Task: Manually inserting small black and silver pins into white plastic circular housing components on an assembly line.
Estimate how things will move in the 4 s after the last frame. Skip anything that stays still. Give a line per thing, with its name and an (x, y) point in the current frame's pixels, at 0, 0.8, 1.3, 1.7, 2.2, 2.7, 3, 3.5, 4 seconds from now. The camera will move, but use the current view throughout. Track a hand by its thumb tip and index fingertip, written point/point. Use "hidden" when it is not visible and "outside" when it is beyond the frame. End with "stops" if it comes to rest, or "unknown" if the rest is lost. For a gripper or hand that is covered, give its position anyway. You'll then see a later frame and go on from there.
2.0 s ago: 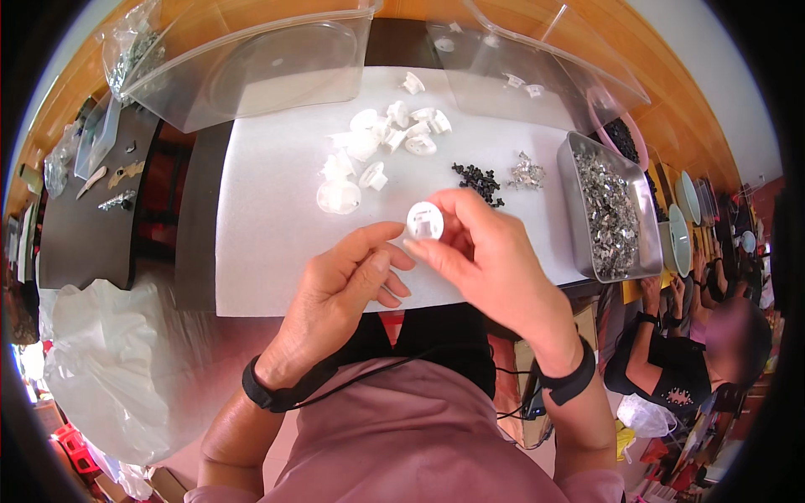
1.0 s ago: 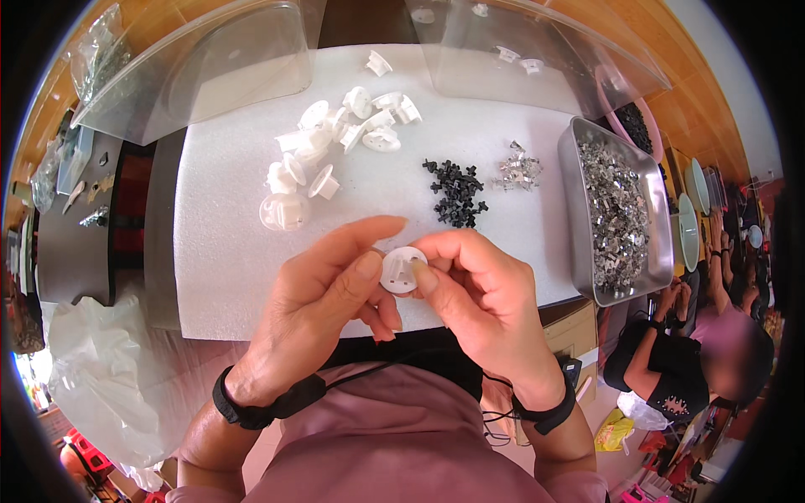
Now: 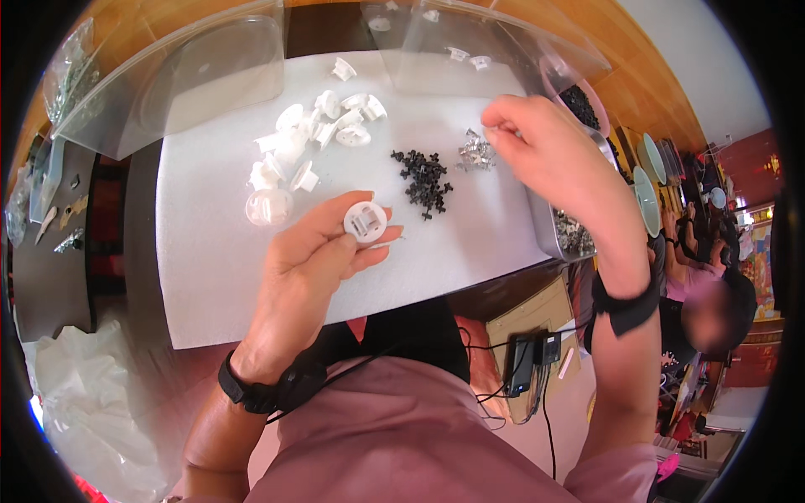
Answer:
small silver metal pin: hidden (456, 146) (462, 220) (462, 220) (466, 217) (466, 217) (464, 223) (458, 223) (465, 223)
small silver metal pin: hidden hidden hidden (451, 217) (459, 212) (457, 210) (450, 212) (452, 235) (459, 229)
right hand: (497, 131)/(498, 123) (471, 122)/(468, 113) (479, 221)/(473, 190) (470, 240)/(469, 218) (473, 222)/(476, 212) (471, 222)/(474, 208) (485, 233)/(487, 214) (480, 229)/(478, 214) (478, 216)/(476, 210)

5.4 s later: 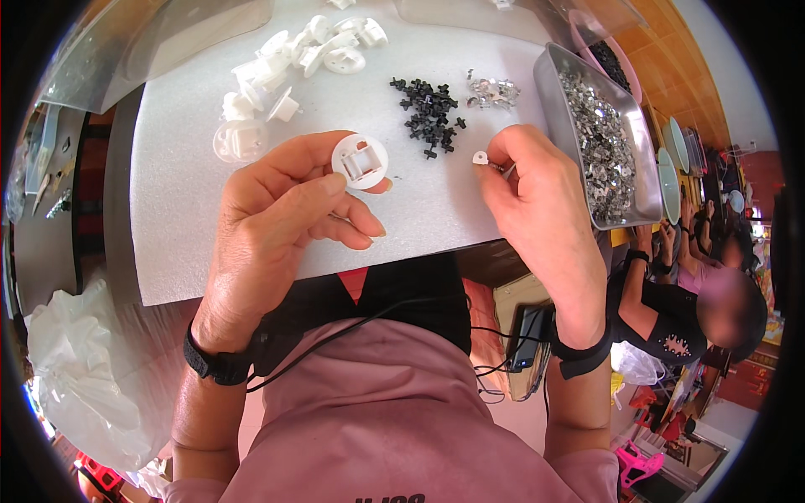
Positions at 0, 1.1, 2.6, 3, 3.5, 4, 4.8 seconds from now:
white round plastic housing: hidden hidden (394, 144) (394, 144) (394, 144) (394, 144) (374, 163)
small silver metal pin: (491, 165) (478, 180) (485, 192) (486, 186) (479, 185) (491, 171) (480, 172)
small silver metal pin: (481, 158) (460, 175) (473, 190) (464, 182) (455, 169) (447, 158) (447, 158)
right hand: (498, 167)/(506, 160) (471, 184)/(484, 171) (472, 203)/(478, 182) (483, 206)/(478, 183) (482, 201)/(481, 179) (500, 183)/(499, 163) (487, 184)/(490, 169)

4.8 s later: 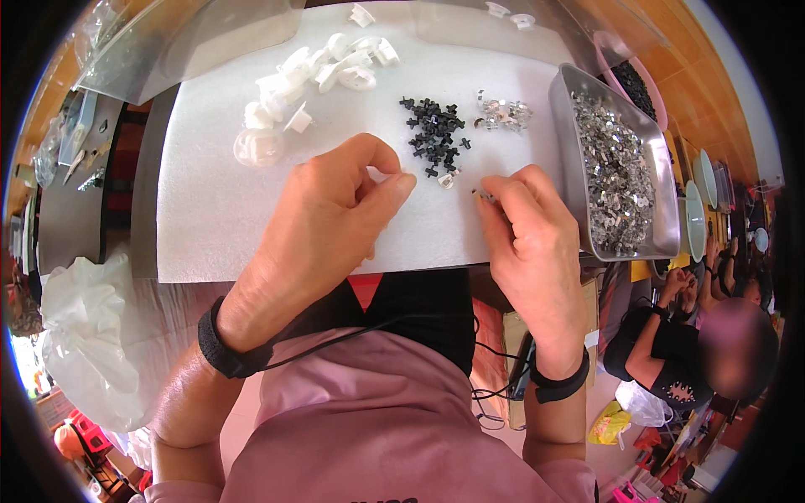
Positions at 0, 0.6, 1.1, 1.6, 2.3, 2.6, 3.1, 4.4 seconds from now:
white round plastic housing: (373, 178) (362, 190) (362, 181) (372, 193) (366, 189) (372, 198) (363, 200) (377, 208)
small silver metal pin: (482, 194) (451, 208) (384, 185) (393, 193) (372, 182) (375, 190) (357, 194) (379, 203)
left hand: (394, 187)/(395, 180) (352, 196)/(370, 180) (348, 194)/(371, 166) (348, 186)/(375, 176) (350, 191)/(379, 186) (336, 180)/(374, 186) (334, 179)/(374, 191) (354, 200)/(382, 195)
right hand: (489, 206)/(492, 191) (458, 218)/(452, 194) (399, 197)/(388, 163) (407, 205)/(396, 175) (394, 198)/(386, 178) (397, 199)/(388, 186) (389, 207)/(372, 190) (385, 215)/(392, 222)

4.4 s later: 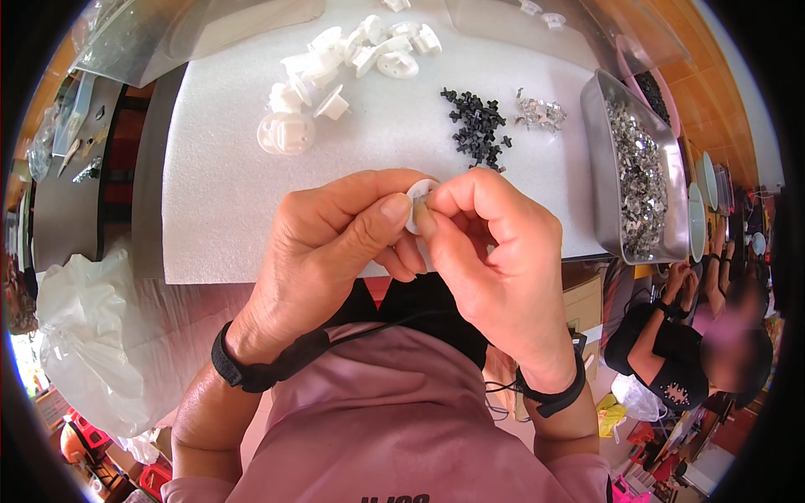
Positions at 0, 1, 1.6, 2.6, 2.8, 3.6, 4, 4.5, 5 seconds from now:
white round plastic housing: (423, 206) (415, 205) (416, 203) (418, 212) (417, 208) (426, 223) (431, 223) (412, 201) (418, 214)
small silver metal pin: (424, 201) (415, 202) (417, 203) (414, 208) (413, 205) (421, 222) (417, 213) (411, 201) (415, 213)
left hand: (402, 198)/(425, 192) (397, 199)/(419, 186) (388, 192)/(419, 180) (400, 209)/(423, 196) (399, 206)/(422, 193) (407, 218)/(437, 204) (408, 218)/(440, 202) (398, 212)/(430, 187) (399, 224)/(424, 197)
right hand: (430, 214)/(438, 222) (423, 213)/(429, 221) (431, 219)/(433, 195) (417, 218)/(427, 206) (418, 215)/(426, 204) (432, 230)/(428, 208) (424, 230)/(421, 200) (449, 196)/(440, 155) (533, 137)/(529, 128)

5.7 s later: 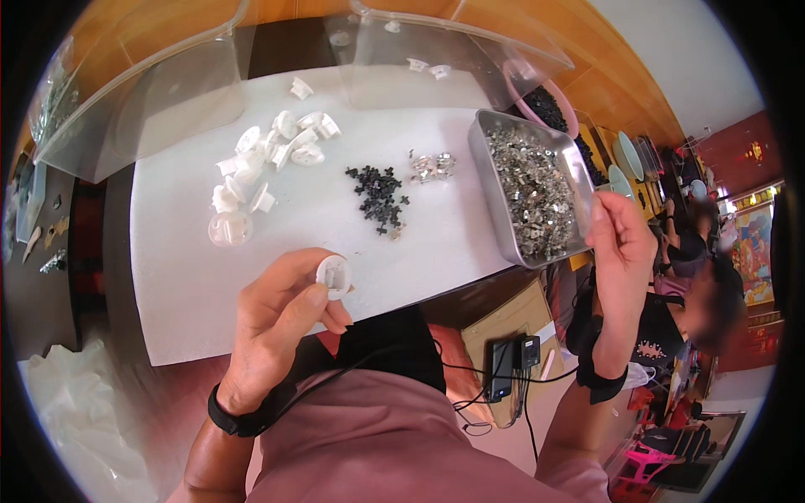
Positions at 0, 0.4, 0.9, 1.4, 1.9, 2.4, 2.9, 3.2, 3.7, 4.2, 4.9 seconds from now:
small black plastic pin: hidden hidden hidden hidden (417, 207) (415, 209) (423, 221) (425, 234) (429, 264) (420, 276) (399, 280)
left hand: (319, 290)/(338, 264) (319, 284)/(338, 263) (320, 282)/(339, 259) (320, 282)/(339, 258) (320, 279)/(339, 256) (317, 276)/(336, 253) (314, 277)/(334, 254) (312, 273)/(332, 251) stops
right hand: (592, 209)/(589, 205) (565, 253)/(567, 244) (571, 249)/(573, 242) (441, 230)/(424, 197) (434, 215)/(429, 203) (425, 216)/(424, 205) (430, 221)/(432, 209) (442, 243)/(425, 238) (444, 251)/(418, 253) (438, 270)/(404, 261) (415, 277)/(405, 269)

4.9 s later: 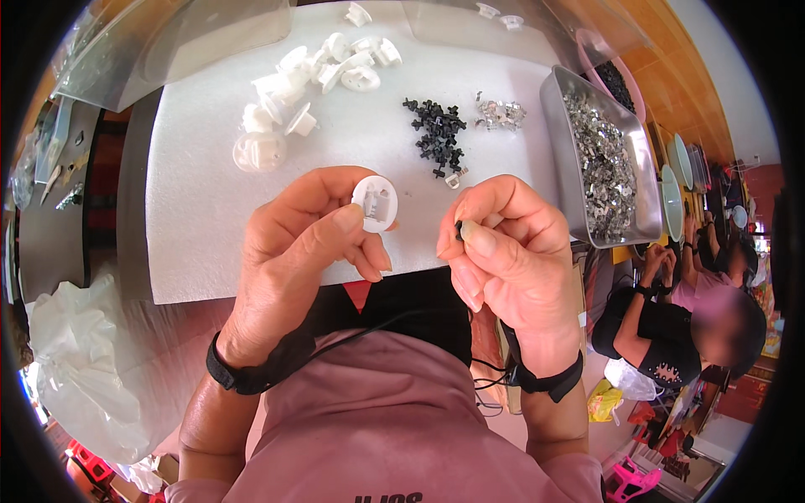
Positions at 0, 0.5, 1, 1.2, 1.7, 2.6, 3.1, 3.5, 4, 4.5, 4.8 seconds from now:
white round plastic housing: (375, 204) (373, 205) (373, 207) (373, 206) (374, 205) (379, 206) (381, 205) (392, 218) (379, 210) stops
small black plastic pin: (459, 230) (466, 212) (469, 233) (474, 238) (483, 208) (384, 209) (385, 214) (390, 228) (378, 216) (378, 223) (382, 221)
left hand: (348, 205)/(376, 186) (347, 203)/(377, 187) (350, 212)/(381, 192) (348, 208)/(379, 191) (346, 209)/(377, 189) (370, 230)/(382, 189) (377, 235)/(383, 188) (379, 235)/(391, 195) (364, 218)/(385, 187) (360, 204)/(383, 187) (360, 205)/(383, 184)
right hand: (480, 229)/(467, 218) (466, 228)/(465, 199) (467, 240)/(475, 221) (466, 244)/(482, 225) (509, 199)/(485, 201) (396, 203)/(389, 209) (398, 218)/(405, 225) (410, 226)/(419, 230) (398, 217)/(406, 220) (401, 227)/(409, 235) (398, 232)/(406, 244)

